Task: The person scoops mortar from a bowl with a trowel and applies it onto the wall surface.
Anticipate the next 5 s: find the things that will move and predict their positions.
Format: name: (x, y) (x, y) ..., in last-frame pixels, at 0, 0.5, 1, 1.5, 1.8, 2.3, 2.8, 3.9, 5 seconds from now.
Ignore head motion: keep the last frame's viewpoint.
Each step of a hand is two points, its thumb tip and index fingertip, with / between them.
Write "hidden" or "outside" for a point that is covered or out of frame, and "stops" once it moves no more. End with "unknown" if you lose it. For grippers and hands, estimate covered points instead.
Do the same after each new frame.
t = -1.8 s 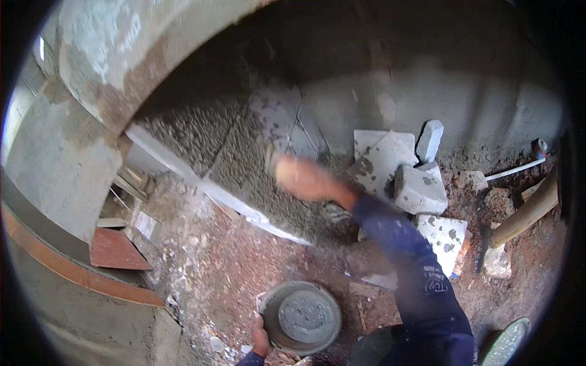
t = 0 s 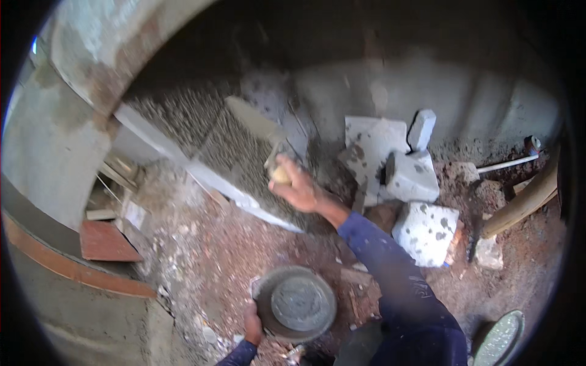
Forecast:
round gray mortar bucket: (295, 304) (319, 287) (311, 295) (304, 295) (304, 299) (314, 292) (304, 295) (317, 289) (312, 290)
wooden-handled trowel: (264, 133) (328, 284) (315, 291) (395, 123) (273, 172) (320, 284) (343, 232) (324, 288) (396, 166)
left hand: (257, 296)/(270, 291) (277, 280)/(286, 280) (264, 291)/(273, 286) (260, 288)/(273, 285) (259, 295)/(269, 289) (275, 284)/(283, 283) (259, 290)/(273, 286) (276, 282)/(283, 280) (264, 283)/(277, 280)
right hand: (295, 179)/(295, 157) (345, 293)/(342, 281) (341, 303)/(336, 305) (356, 134)/(369, 126) (296, 230)/(291, 205) (344, 298)/(344, 287) (364, 266)/(355, 254) (344, 302)/(345, 292) (369, 173)/(380, 167)

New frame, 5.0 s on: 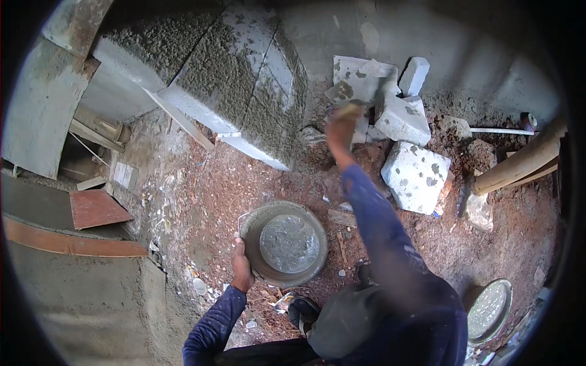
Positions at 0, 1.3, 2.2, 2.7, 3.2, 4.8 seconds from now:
round gray mortar bucket: (284, 243) (282, 246) (278, 254) (285, 246) (282, 245) (274, 247)
wooden-handled trowel: (353, 108) (293, 247) (240, 215) (301, 238) (300, 220) (280, 229)
right hand: (324, 117)/(336, 110) (322, 258)/(321, 255) (283, 250)/(274, 229) (325, 256)/(328, 244) (333, 245)/(320, 236) (320, 245)/(308, 233)

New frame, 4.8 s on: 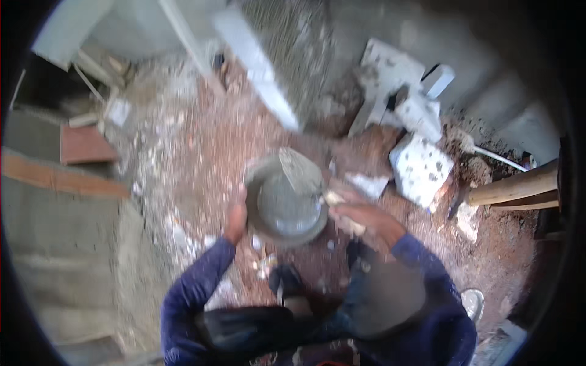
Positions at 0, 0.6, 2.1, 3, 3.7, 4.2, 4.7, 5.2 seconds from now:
round gray mortar bucket: (286, 199) (280, 204) (147, 186) (158, 145) (171, 159) (177, 123) (178, 124) (157, 146)
wooden-handled trowel: (308, 180) (269, 50) (155, 185) (135, 123) (185, 91) (174, 136) (166, 116) (272, 101)
left hand: (248, 184)/(257, 182) (244, 192)/(252, 191) (130, 218)/(134, 208) (133, 165)/(136, 160) (147, 165)/(153, 162) (151, 133)/(161, 127) (150, 134)/(158, 129) (135, 154)/(140, 151)
right hand: (343, 208)/(333, 193) (279, 98)/(279, 77) (157, 195)/(168, 183) (125, 138)/(138, 134) (162, 103)/(174, 104) (160, 155)/(171, 149) (155, 130)/(168, 128) (261, 117)/(265, 123)

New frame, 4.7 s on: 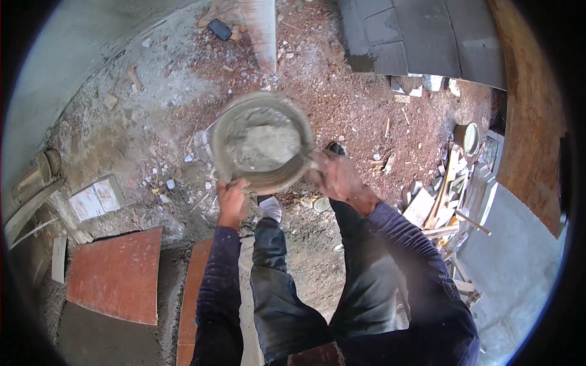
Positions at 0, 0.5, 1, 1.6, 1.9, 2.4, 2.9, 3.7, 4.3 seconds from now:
round gray mortar bucket: (262, 143) (218, 187) (281, 168) (262, 148) (245, 144) (229, 165) (246, 186) (270, 140) (238, 171)
wooden-handled trowel: (280, 148) (334, 63) (322, 142) (268, 158) (262, 151) (255, 150) (323, 83) (289, 143) (299, 84)
left hand: (241, 184)/(231, 171) (217, 221)/(210, 213) (270, 202)/(261, 189) (242, 189)/(232, 172) (233, 188)/(221, 173) (222, 205)/(214, 199) (242, 229)/(236, 218) (252, 180)/(243, 161) (234, 207)/(224, 200)
right hand: (310, 170)/(310, 155) (343, 82)/(341, 85) (353, 156)/(354, 149) (303, 176)/(301, 159) (295, 169)/(291, 152) (291, 165)/(286, 156) (352, 111)/(346, 112) (319, 165)/(317, 149) (320, 86)/(312, 91)

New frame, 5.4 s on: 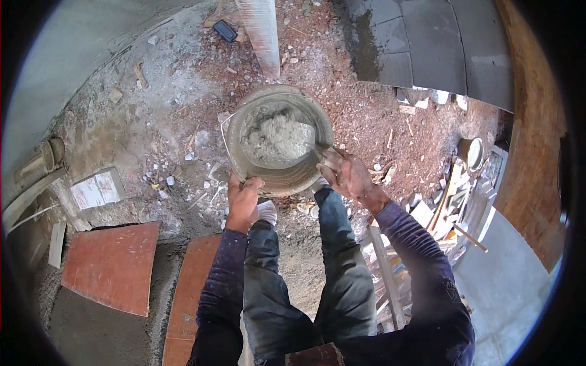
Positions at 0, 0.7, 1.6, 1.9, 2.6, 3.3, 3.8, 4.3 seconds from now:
round gray mortar bucket: (279, 140) (251, 179) (283, 141) (258, 143) (279, 173) (285, 145) (254, 150) (246, 191)
wooden-handled trowel: (297, 139) (356, 12) (300, 148) (281, 137) (338, 34) (283, 162) (271, 156) (399, 82)
left hand: (258, 179)/(249, 164) (248, 217)/(245, 210) (259, 174)/(252, 154) (241, 179)/(233, 164) (268, 205)/(260, 194) (258, 185)/(248, 160) (234, 196)/(224, 188) (237, 226)/(227, 214)
right hand: (322, 167)/(318, 147) (362, 26)/(358, 28) (323, 180)/(320, 164) (307, 162)/(307, 153) (354, 65)/(356, 65) (309, 193)/(313, 178) (300, 187)/(297, 164) (408, 99)/(400, 100)

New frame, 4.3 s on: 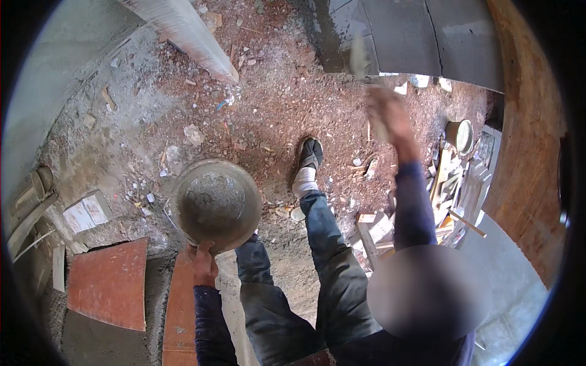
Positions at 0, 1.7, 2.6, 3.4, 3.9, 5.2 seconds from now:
round gray mortar bucket: (215, 206) (184, 224) (214, 239) (175, 224) (157, 260) (146, 235)
wooden-handled trowel: (363, 71) (412, 81) (227, 264) (181, 259) (389, 96) (178, 272)
left hand: (209, 241)/(199, 230) (174, 264)/(166, 252) (194, 283)/(175, 249) (174, 278)/(156, 254) (158, 302)/(146, 284) (123, 280)/(109, 233)
right hand: (374, 90)/(366, 91) (414, 129)/(404, 115) (270, 299)/(269, 273) (229, 296)/(224, 261) (399, 178)/(396, 158) (220, 321)/(227, 293)

